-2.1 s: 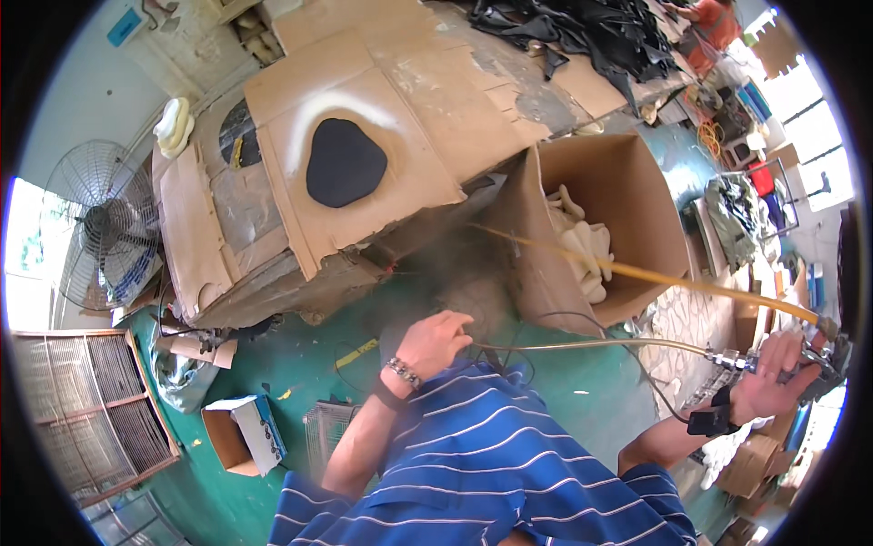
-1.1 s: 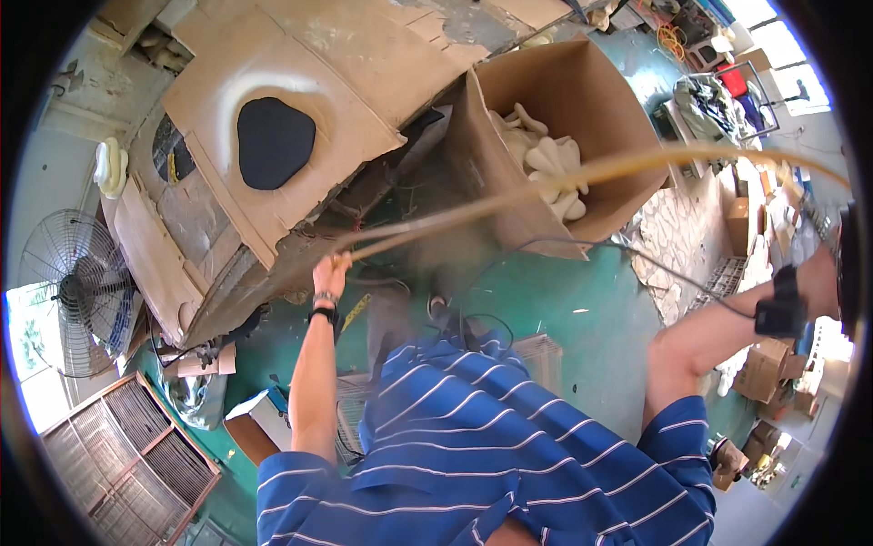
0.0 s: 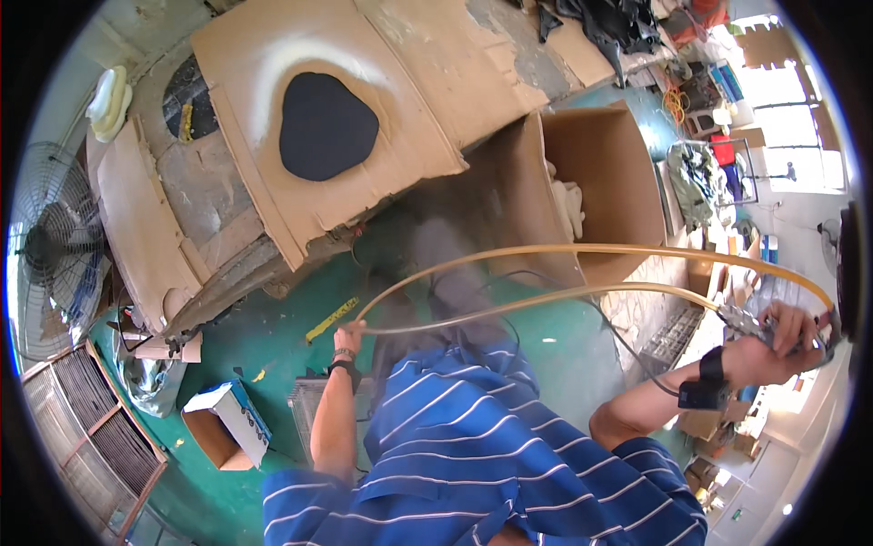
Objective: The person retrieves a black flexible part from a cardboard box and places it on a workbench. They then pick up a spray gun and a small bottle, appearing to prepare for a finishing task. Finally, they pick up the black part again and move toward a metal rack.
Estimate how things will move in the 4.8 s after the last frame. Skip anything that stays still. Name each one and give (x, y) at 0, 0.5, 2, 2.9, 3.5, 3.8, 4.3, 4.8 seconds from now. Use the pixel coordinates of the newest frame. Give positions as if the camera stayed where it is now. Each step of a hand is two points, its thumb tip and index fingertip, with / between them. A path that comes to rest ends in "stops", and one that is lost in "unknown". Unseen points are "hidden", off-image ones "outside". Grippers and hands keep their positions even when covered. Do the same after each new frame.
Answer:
metal spray gun: (808, 334) (786, 302) (783, 328) (768, 300) hidden (812, 340) (672, 309) (638, 288)
yellow spray gun hoses: (580, 248) (550, 193) (533, 205) (520, 183) (602, 259) (608, 283) (597, 304) (595, 279)
left hand: (365, 322)/(362, 325) (355, 313)/(351, 314) (365, 302)/(360, 303) (364, 288)/(358, 289) (401, 298)/(392, 283) (383, 319)/(375, 314) (380, 344)/(379, 340) (389, 283)/(384, 280)
right hand: (812, 356)/(818, 311) (788, 313)/(789, 273) (781, 341)/(780, 303) (767, 320)/(765, 278) unknown

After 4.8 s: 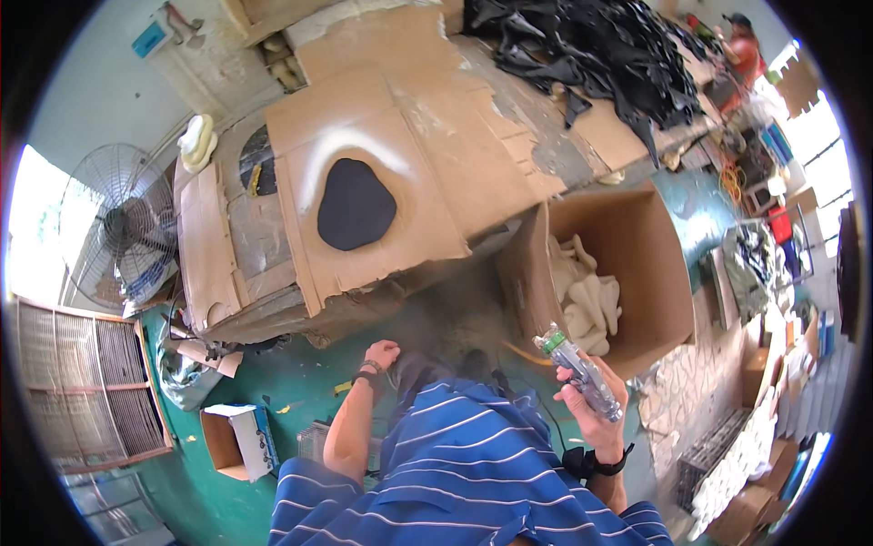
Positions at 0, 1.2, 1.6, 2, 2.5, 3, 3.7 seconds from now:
metal spray gun: (580, 371) (399, 271) (434, 251) (440, 263) (434, 257) (426, 256) (433, 267)
yellow spray gun hoses: (525, 356) hidden (402, 246) (397, 259) (407, 271) (391, 275) (398, 265)
left hand: (398, 350)/(396, 348) (409, 345)/(428, 310) (440, 329)/(457, 334) (449, 345)/(464, 344) (467, 326)/(488, 309) (438, 348)/(458, 319) (414, 358)/(451, 331)
right hand: (564, 391)/(573, 351) (416, 327)/(413, 283) (437, 293)/(452, 247) (444, 304)/(461, 254) (435, 306)/(452, 257) (434, 309)/(443, 261) (435, 308)/(453, 259)

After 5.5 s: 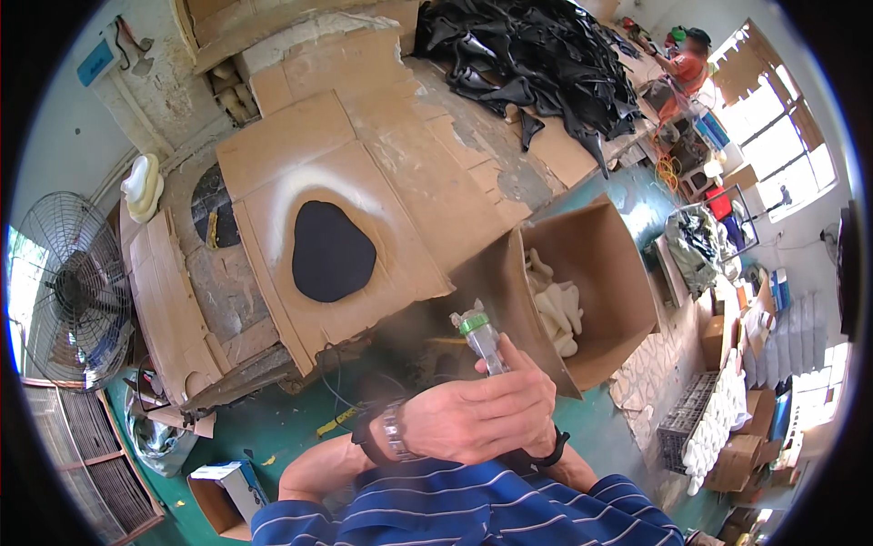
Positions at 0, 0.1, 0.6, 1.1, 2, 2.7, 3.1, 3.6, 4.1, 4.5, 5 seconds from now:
metal spray gun: (483, 340) (483, 340) (475, 344) (469, 338) (482, 378) (469, 373) (464, 371) (468, 367) (477, 365) (463, 387) (486, 357)
yellow spray gun hoses: (447, 341) (448, 341) (439, 343) (435, 341) (421, 346) (411, 344) (400, 375) (408, 348) (409, 359) (420, 357) (433, 354)
left hand: (495, 428)/(533, 407) (494, 431)/(533, 407) (496, 432)/(528, 411) (484, 427)/(523, 404) (352, 420)/(347, 416) (348, 396)/(347, 393) (360, 317)/(350, 291) (355, 321)/(345, 290) (336, 347)/(321, 324) stops
right hand: (491, 378)/(499, 336) (489, 378)/(499, 336) (482, 379)/(492, 334) (478, 375)/(487, 330) (482, 399)/(475, 352) (470, 390)/(464, 345) (461, 391)/(460, 345) (465, 388)/(464, 340) (476, 389)/(471, 341) (468, 405)/(454, 357) (481, 378)/(483, 333)

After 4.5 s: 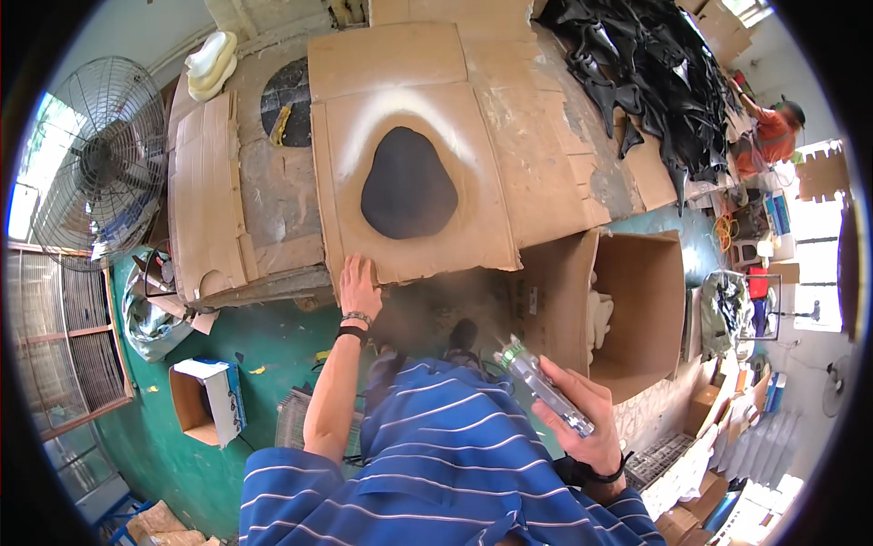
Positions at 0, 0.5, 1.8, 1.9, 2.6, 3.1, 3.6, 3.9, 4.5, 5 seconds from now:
metal spray gun: (544, 388) (575, 368) (586, 400) (599, 388) (577, 406) (587, 377) (640, 334) (642, 350) (686, 341) (687, 406)
yellow spray gun hoses: (508, 342) (522, 344) (525, 350) (536, 359) (516, 353) (521, 345) (562, 305) (573, 345) (588, 409) (594, 445)
left hand: (376, 290)/(368, 261) (377, 291)/(368, 261) (374, 286)/(367, 259) (374, 279)/(366, 254) (380, 228)/(372, 216) (378, 227)/(371, 217) (375, 228)/(369, 219) (374, 226)/(369, 219) (369, 215)/(364, 209) (377, 184)/(363, 179)
right hand: (539, 406)/(549, 357) (561, 383)/(579, 340) (574, 412)/(588, 370) (578, 411)/(592, 371) (568, 433)/(584, 387) (554, 420)/(576, 372) (597, 383)/(615, 334) (596, 395)/(608, 348) (599, 410)/(612, 350) (558, 393)/(590, 347)

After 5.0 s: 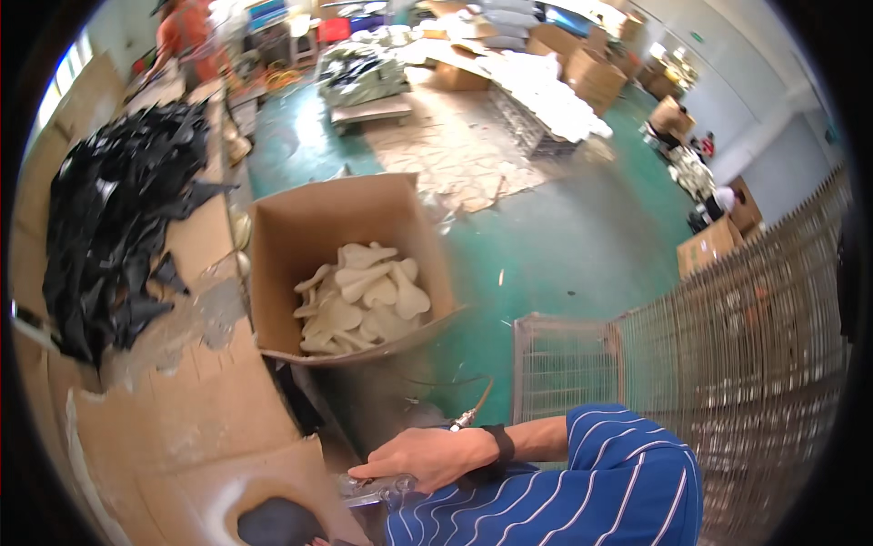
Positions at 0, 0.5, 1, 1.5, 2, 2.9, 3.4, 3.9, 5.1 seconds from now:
metal spray gun: (375, 489) (444, 493) (478, 532) outside outside outside outside outside hidden
yellow spray gun hoses: (482, 400) (515, 406) (526, 428) (489, 501) outside outside (384, 538) hidden hidden
black flexible saddle cover: (280, 524) outside outside outside outside (591, 543) outside outside outside
left hand: (286, 540)/outside (261, 515)/(261, 525) outside outside outside (607, 521)/(599, 528) (614, 537)/(608, 541) outside (515, 481)/(512, 478)
right hand: (413, 482)/(353, 471) (412, 492)/(380, 475) (439, 514)/(395, 502) outside outside outside outside outside outside

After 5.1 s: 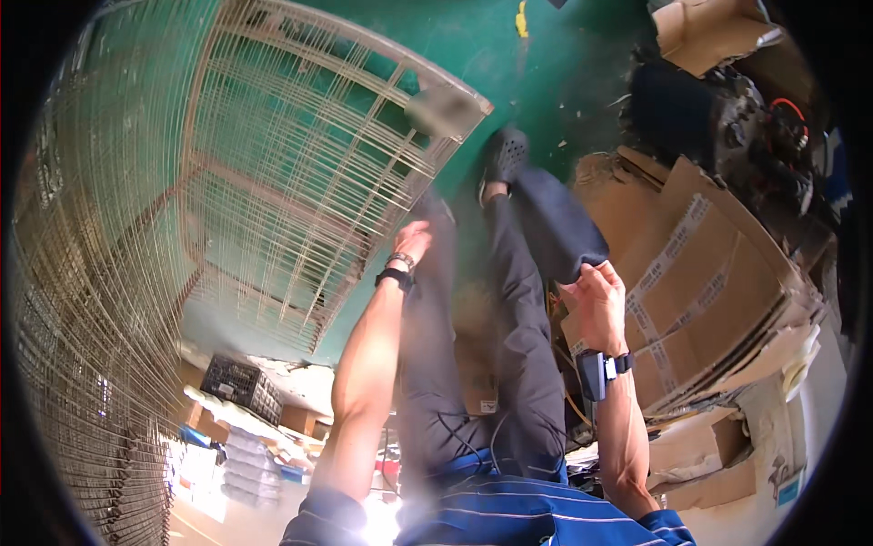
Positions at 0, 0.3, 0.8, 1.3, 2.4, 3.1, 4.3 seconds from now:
black flexible saddle cover: (559, 225) (539, 216) (527, 224) (525, 217) (586, 353) (453, 443) (436, 465)
wire rack shelf: (307, 171) (307, 171) (334, 187) (329, 186) (295, 191) stops
left hand: (425, 237)/(424, 223) (401, 233)/(410, 223) (385, 228)/(398, 204) (388, 247)/(402, 216) (92, 415)/(79, 430) (107, 384)/(76, 398) (121, 478)/(104, 488)
right hand: (587, 261)/(587, 269) (564, 257)/(562, 256) (554, 252)/(551, 251) (550, 252)/(548, 252) (625, 400)/(621, 385) (524, 487)/(522, 481) (489, 494)/(489, 494)

